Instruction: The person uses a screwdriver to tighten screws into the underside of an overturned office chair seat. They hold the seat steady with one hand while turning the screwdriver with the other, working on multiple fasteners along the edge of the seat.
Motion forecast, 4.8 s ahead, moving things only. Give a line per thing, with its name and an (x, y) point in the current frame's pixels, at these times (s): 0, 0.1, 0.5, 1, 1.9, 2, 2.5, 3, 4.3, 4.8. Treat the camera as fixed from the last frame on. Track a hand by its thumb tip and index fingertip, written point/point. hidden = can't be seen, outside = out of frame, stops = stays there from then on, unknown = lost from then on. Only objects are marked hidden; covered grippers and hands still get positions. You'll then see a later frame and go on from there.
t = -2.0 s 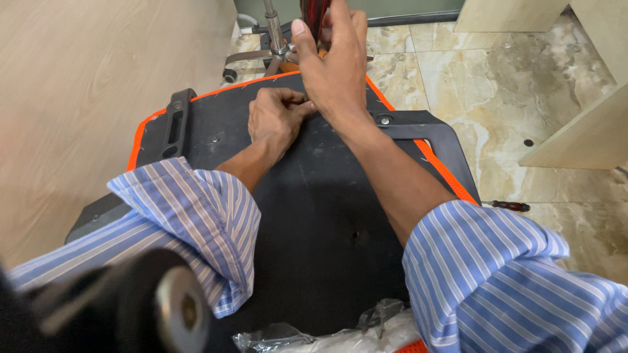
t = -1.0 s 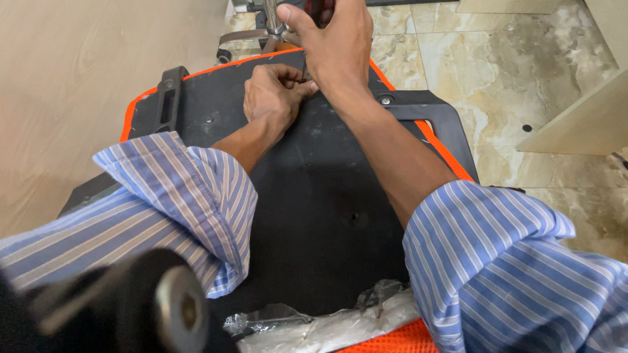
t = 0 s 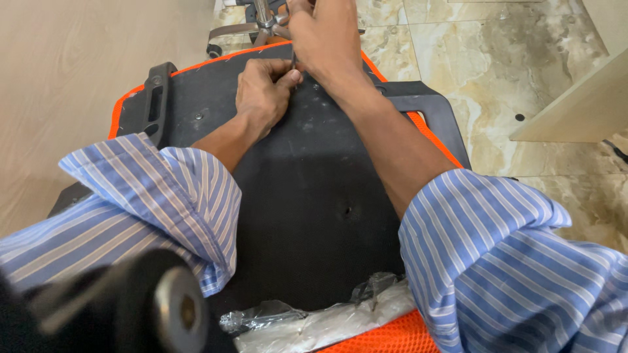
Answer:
large red and black screwdriver: (303, 4) (306, 3) outside outside outside outside outside outside outside outside
left hand: (296, 77)/(297, 71) (296, 74)/(292, 64) (302, 76)/(291, 70) (300, 75)/(302, 68) (304, 79)/(305, 70) (307, 79)/(300, 69) (306, 77)/(297, 71) (308, 77)/(296, 70) (306, 82)/(301, 69) (311, 84)/(292, 80)
right hand: outside/(298, 7) outside/(299, 6) outside/(302, 8) outside/(298, 2) outside/(307, 0) outside outside (271, 2)/outside outside outside

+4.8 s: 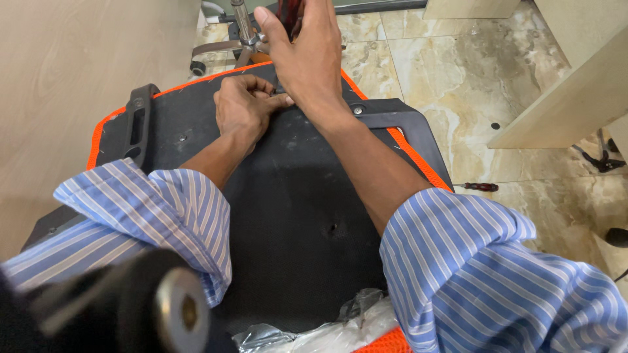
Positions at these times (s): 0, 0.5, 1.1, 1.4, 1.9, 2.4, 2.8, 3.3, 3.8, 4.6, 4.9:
large red and black screwdriver: (289, 18) (296, 17) (290, 26) (267, 37) (248, 55) (223, 52) (176, 55) (162, 54) (169, 30) stops
left hand: (289, 101)/(271, 98) (280, 92)/(274, 86) (254, 97)/(253, 93) (203, 110)/(204, 109) (130, 111)/(143, 111) (170, 111)/(161, 112) (205, 142)/(199, 131) (207, 134)/(196, 132) (214, 123)/(205, 117) (219, 124)/(205, 118) (217, 126)/(200, 124)
right hand: (261, 11)/outside (271, 4)/(296, 1) (266, 14)/(289, 14) (237, 41)/(267, 13) (221, 55)/(248, 24) (195, 66)/(239, 14) (157, 84)/(183, 29) (151, 83)/(175, 43) (155, 59)/(180, 38) (151, 61)/(171, 43) (161, 56)/(165, 24)

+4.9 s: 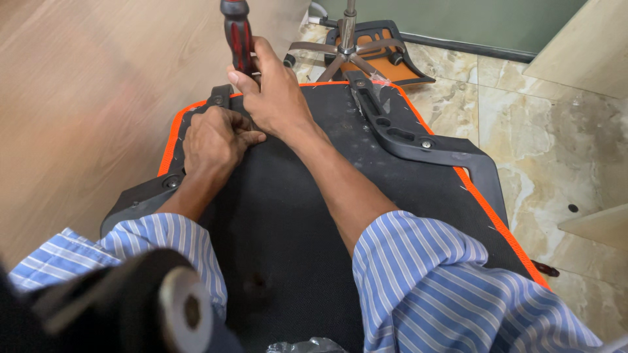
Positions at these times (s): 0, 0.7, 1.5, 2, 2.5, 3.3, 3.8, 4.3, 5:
large red and black screwdriver: (240, 49) (255, 58) (262, 58) (254, 57) (254, 53) (254, 52) (242, 54) (248, 52) (240, 58)
right hand: (230, 72)/(241, 45) (243, 78)/(258, 46) (234, 84)/(267, 59) (236, 81)/(263, 67) (264, 66)/(241, 75) (270, 58)/(250, 74) (257, 62)/(247, 70) (257, 63)/(249, 71) (261, 62)/(233, 94)

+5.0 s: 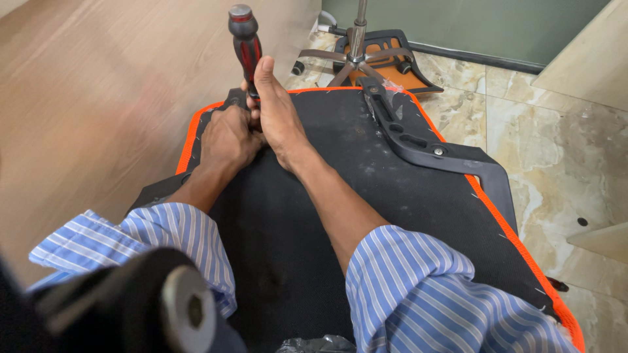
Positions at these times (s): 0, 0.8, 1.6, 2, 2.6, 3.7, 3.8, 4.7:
large red and black screwdriver: (249, 59) (262, 65) (287, 68) (257, 72) (239, 64) (258, 70) (261, 70) (252, 74)
right hand: (270, 63)/(241, 94) (242, 86)/(263, 73) (275, 84)/(286, 59) (242, 90)/(262, 67) (225, 90)/(247, 71) (246, 90)/(268, 62) (249, 90)/(267, 60) (237, 94)/(262, 74)

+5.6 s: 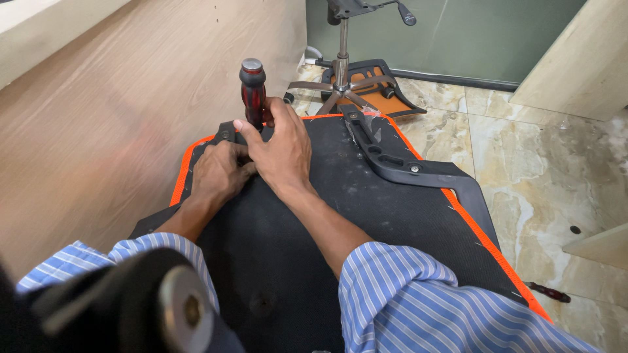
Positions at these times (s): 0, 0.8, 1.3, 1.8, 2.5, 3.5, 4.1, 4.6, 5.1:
right hand: (237, 123)/(260, 108) (232, 126)/(256, 110) (236, 125)/(257, 103) (243, 124)/(257, 102) (244, 121)/(260, 94) (235, 122)/(262, 99) (249, 120)/(264, 92) stops

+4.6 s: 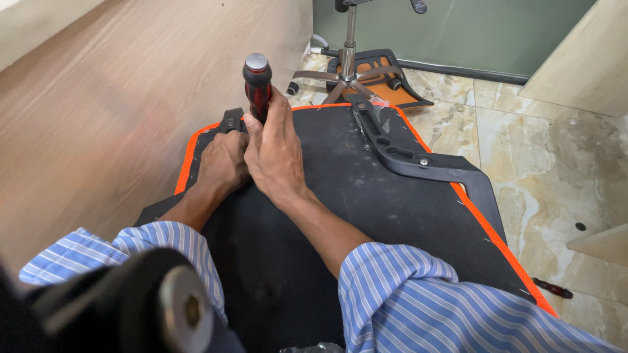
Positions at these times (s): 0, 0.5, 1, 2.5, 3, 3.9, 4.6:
large red and black screwdriver: (259, 98) (259, 96) (264, 97) (261, 96) (270, 90) (252, 91) (266, 100)
right hand: (247, 117)/(270, 85) (246, 114)/(270, 84) (241, 104)/(265, 94) (240, 113)/(267, 94) stops

